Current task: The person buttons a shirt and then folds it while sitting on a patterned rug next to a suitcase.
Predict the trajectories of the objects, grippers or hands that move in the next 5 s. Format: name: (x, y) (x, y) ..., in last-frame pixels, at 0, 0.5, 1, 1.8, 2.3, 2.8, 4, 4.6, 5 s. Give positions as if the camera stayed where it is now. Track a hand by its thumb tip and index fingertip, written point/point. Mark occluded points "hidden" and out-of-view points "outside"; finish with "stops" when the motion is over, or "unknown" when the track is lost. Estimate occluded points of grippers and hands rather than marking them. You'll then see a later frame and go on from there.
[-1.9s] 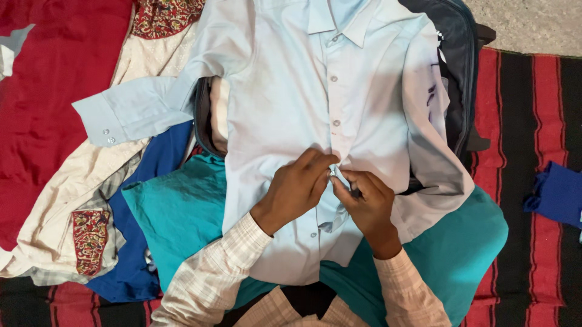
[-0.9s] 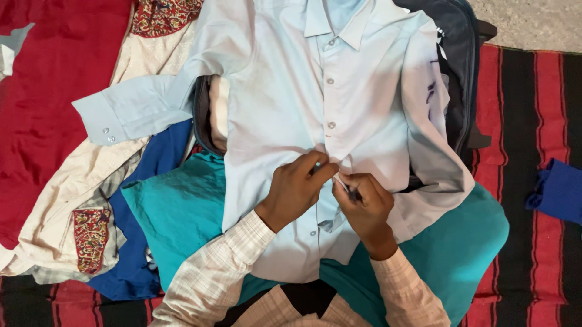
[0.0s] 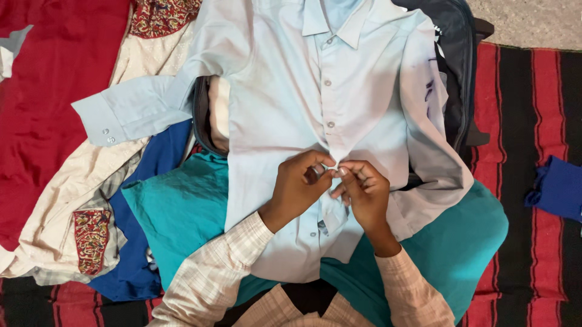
light blue button-up shirt: (324, 136) (323, 138) (324, 137) (322, 144) (322, 145) (325, 144) (325, 146) stops
left hand: (335, 172)/(332, 164) (329, 167)/(317, 163) (327, 169)/(306, 172) (300, 180)/(300, 164) (319, 239)/(311, 218) (312, 269)/(318, 251) (319, 215)/(312, 205) (323, 218)/(316, 221) (323, 228)/(318, 231)
right hand: (344, 170)/(340, 168) (337, 174)/(337, 168) (336, 174)/(338, 170) (348, 176)/(352, 172) (350, 217)/(353, 201) (370, 231)/(379, 217) (336, 220)/(333, 211) (338, 219)/(336, 213) (332, 226)/(335, 223)

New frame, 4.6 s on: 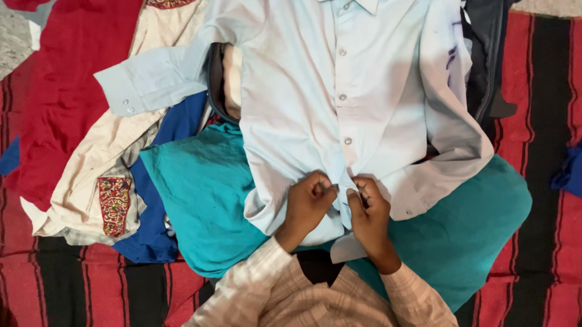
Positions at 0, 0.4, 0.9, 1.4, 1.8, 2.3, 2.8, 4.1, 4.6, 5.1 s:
left hand: (335, 188)/(328, 189) (334, 197)/(329, 199) (333, 196)/(330, 197) (328, 193)/(329, 195) (333, 194)/(330, 194) (331, 191)/(330, 193) (330, 190)/(329, 191) (331, 195)/(329, 192) (335, 196)/(321, 185) (270, 155)/(261, 155)
right hand: (350, 189)/(349, 183) (343, 195)/(347, 192) (339, 198)/(343, 191) (335, 199)/(338, 191) (335, 198)/(338, 191) (335, 198)/(338, 191) (336, 199)/(338, 193) (337, 199)/(339, 193) (342, 200)/(342, 192) (399, 171)/(404, 175)

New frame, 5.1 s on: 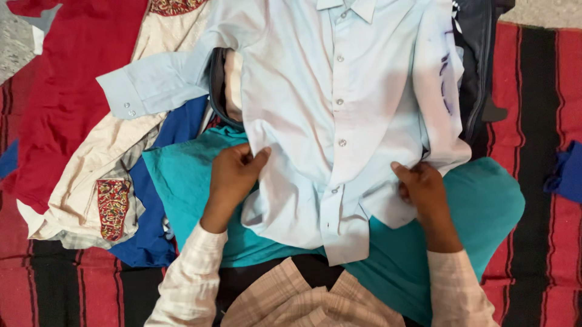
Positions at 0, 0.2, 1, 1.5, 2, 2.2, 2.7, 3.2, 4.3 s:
light blue button-up shirt: (334, 114) (335, 103) (333, 114) stops
left hand: (268, 154)/(260, 154) (244, 130)/(249, 107) (249, 225)/(244, 200) (317, 211)/(318, 195) (322, 210)/(321, 205) (322, 210)/(324, 208) (324, 209)/(324, 209) (321, 209)/(329, 197) (330, 210)/(330, 204)
right hand: (397, 166)/(402, 170) (440, 165)/(434, 157) (438, 216)/(450, 198) (325, 205)/(333, 200) (333, 210)/(334, 203) (338, 214)/(338, 209) (332, 215)/(331, 207) (327, 215)/(332, 209) (336, 213)/(339, 208)

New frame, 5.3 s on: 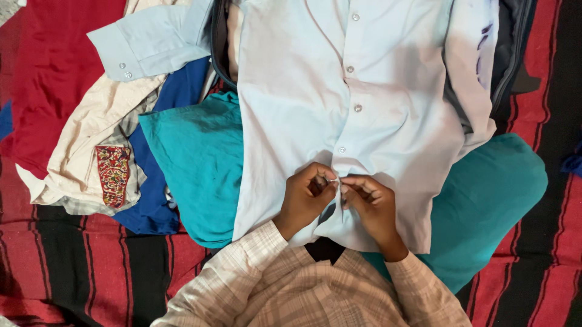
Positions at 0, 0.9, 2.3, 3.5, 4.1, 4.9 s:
light blue button-up shirt: (345, 84) (340, 87) (354, 100) stops
left hand: (337, 184)/(334, 178) (238, 189)/(237, 167) (366, 173)/(381, 157) (369, 194)/(368, 181) (366, 185)/(371, 179) (374, 194)/(374, 183)
right hand: (346, 188)/(343, 181) (428, 200)/(445, 183) (424, 185)/(424, 131) (380, 185)/(379, 177) (386, 187)/(385, 182) (386, 194)/(381, 172)

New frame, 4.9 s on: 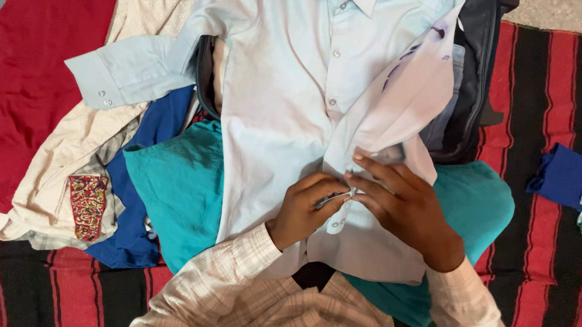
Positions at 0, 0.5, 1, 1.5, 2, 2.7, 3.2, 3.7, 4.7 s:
left hand: (346, 199)/(346, 189) (343, 199)/(345, 189) (344, 198)/(341, 195) (334, 181)/(334, 176) (321, 167)/(323, 155) (329, 178)/(331, 167) (335, 185)/(339, 174) (335, 182)/(340, 172) (338, 199)/(339, 189)
right hand: (357, 198)/(352, 176) (360, 198)/(363, 192) (356, 196)/(360, 192) (386, 155)/(394, 138) (349, 207)/(338, 201) (344, 182)/(342, 172) (350, 193)/(348, 182) (356, 196)/(353, 185) (347, 201)/(353, 196)

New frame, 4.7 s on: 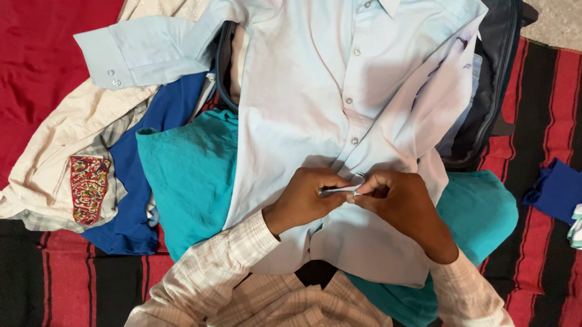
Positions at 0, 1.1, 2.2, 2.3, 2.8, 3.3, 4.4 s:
left hand: (348, 197)/(350, 186) (349, 200)/(354, 189) (337, 181)/(344, 170) (335, 186)/(351, 167) (336, 195)/(359, 164) (338, 193)/(344, 170) (369, 285)/(375, 279)
right hand: (356, 199)/(362, 195) (359, 200)/(361, 182) (358, 183)/(361, 174) (364, 178)/(365, 171) (377, 170)/(377, 158) (369, 191)/(364, 181) (400, 228)/(380, 214)

